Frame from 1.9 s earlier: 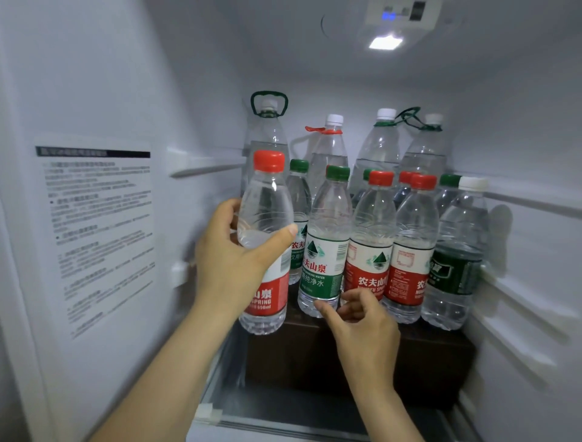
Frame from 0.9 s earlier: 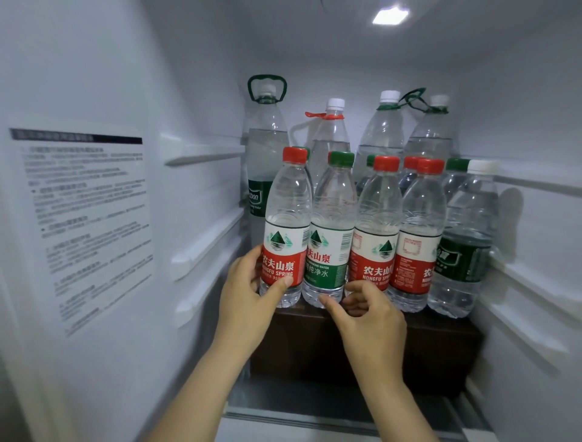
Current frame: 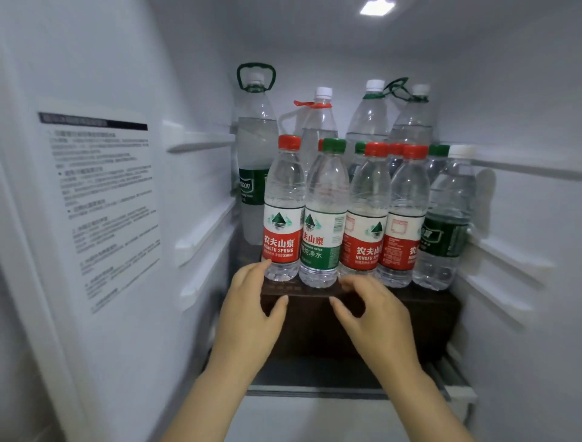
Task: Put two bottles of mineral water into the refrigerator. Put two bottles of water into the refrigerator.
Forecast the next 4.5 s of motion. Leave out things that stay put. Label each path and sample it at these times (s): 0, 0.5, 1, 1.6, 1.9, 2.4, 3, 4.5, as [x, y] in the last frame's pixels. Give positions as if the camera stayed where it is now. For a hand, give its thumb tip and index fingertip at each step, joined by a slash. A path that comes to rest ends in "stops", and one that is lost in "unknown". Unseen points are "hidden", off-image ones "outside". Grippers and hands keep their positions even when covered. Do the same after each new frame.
left hand: [286, 295]/[273, 255] [319, 411]/[321, 366] outside unknown
right hand: [331, 301]/[335, 278] outside/[395, 413] outside unknown

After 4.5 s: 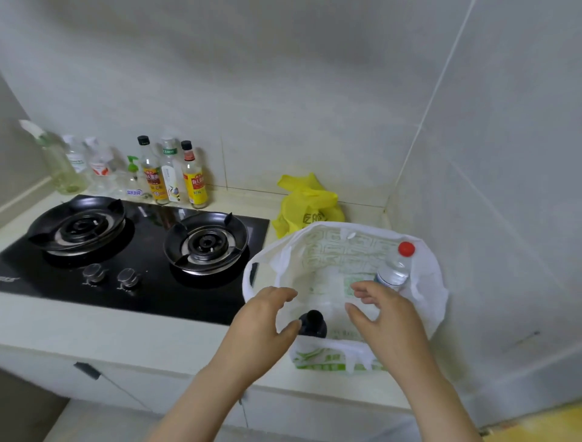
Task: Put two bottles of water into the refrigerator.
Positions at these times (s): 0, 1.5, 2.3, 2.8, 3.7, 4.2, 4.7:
black bottle with black cap: [312, 325] [321, 325] [312, 293] [274, 240] [39, 429] hidden hidden
clear white-capped water bottle with pale label: hidden [403, 318] [375, 285] [332, 227] [14, 414] hidden hidden
left hand: [300, 314]/[300, 285] [319, 328]/[325, 319] [313, 294]/[317, 280] [279, 229]/[278, 201] [21, 396]/outside unknown
right hand: [347, 306]/[349, 287] [400, 324]/[408, 304] [373, 284]/[378, 274] [333, 211]/[341, 196] [96, 284]/[90, 253] unknown

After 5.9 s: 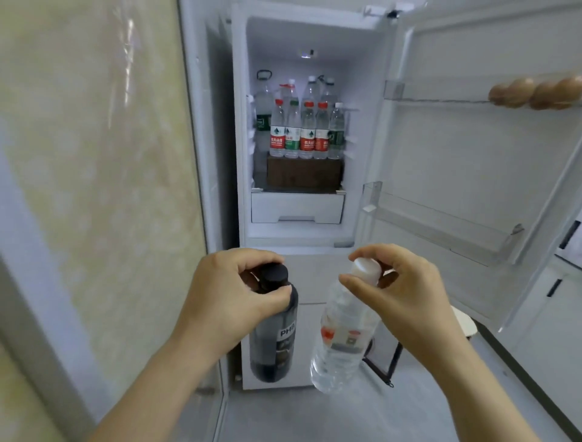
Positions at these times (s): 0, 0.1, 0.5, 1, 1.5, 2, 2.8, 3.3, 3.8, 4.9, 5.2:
black bottle with black cap: [273, 327] [246, 315] [256, 253] [301, 200] [277, 173] [270, 161] [275, 152] [272, 153] [272, 149] [265, 155] [266, 152]
clear white-capped water bottle with pale label: [345, 330] [322, 320] [312, 265] [332, 219] [307, 187] [295, 173] [292, 154] stops
left hand: [288, 293]/[292, 271] [270, 283]/[272, 260] [270, 237]/[270, 220] [297, 196]/[298, 183] [279, 171]/[280, 161] [273, 158]/[273, 149] [272, 145]/[269, 137] [269, 150]/[266, 143] [271, 165]/[264, 147] [272, 181]/[266, 169] [279, 176]/[262, 164]
right hand: [344, 279]/[350, 263] [325, 267]/[332, 254] [310, 225]/[315, 211] [325, 194]/[329, 184] [304, 165]/[307, 158] [293, 151]/[295, 146] [287, 136]/[288, 132] [284, 140]/[285, 133] stops

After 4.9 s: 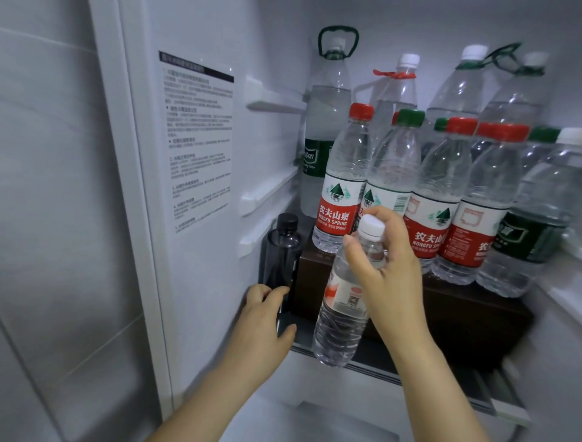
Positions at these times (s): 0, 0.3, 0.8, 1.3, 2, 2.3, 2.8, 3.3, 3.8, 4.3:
black bottle with black cap: [282, 266] [289, 251] [293, 243] [288, 244] [288, 244] [288, 244] hidden hidden hidden hidden
clear white-capped water bottle with pale label: [348, 293] [349, 292] [348, 291] [345, 294] [309, 285] [285, 272] [288, 268] [282, 255] [287, 244] [287, 242]
left hand: [295, 322]/[288, 281] [320, 312]/[288, 259] [316, 288]/[289, 244] [300, 307]/[285, 268] [311, 325]/[299, 280] [284, 310]/[276, 269] [295, 329]/[295, 316] [289, 306]/[281, 296] [301, 300]/[289, 279] [295, 295]/[290, 274]
right hand: [346, 239]/[357, 213] [346, 239]/[359, 213] [347, 239]/[358, 214] [349, 234]/[357, 214] [321, 240]/[320, 213] [302, 267]/[307, 234] [286, 264]/[289, 217] [275, 251]/[289, 211] [282, 238]/[297, 208] [307, 230]/[310, 208]

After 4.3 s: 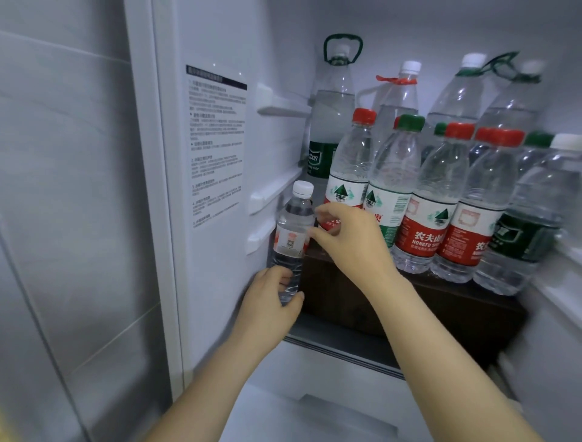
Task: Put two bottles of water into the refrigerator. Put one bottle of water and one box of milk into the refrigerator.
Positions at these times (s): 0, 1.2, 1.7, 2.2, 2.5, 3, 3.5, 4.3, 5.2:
clear white-capped water bottle with pale label: [293, 240] [288, 251] hidden hidden hidden hidden hidden hidden hidden
left hand: [300, 290]/[295, 271] outside outside unknown
right hand: [312, 228]/[314, 207] outside unknown

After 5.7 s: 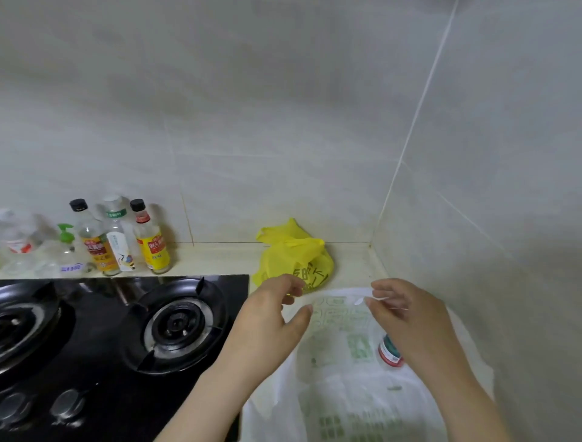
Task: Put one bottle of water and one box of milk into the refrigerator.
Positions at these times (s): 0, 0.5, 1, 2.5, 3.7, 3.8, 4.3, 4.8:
yellow plastic bag: [293, 259] [293, 259] [293, 259] [288, 251] [278, 262] [278, 261] [292, 259] [293, 250]
left hand: [310, 303]/[309, 283] [313, 286]/[313, 271] [303, 259]/[301, 249] [254, 242]/[245, 253] [244, 267]/[241, 244] [244, 267]/[241, 243] [258, 267]/[247, 235] [278, 250]/[274, 246]
right hand: [368, 301]/[369, 288] [365, 283]/[363, 272] [354, 254]/[352, 248] [317, 248]/[315, 242] [288, 251]/[290, 243] [290, 244]/[292, 244] [352, 231]/[350, 245] [310, 235]/[308, 236]

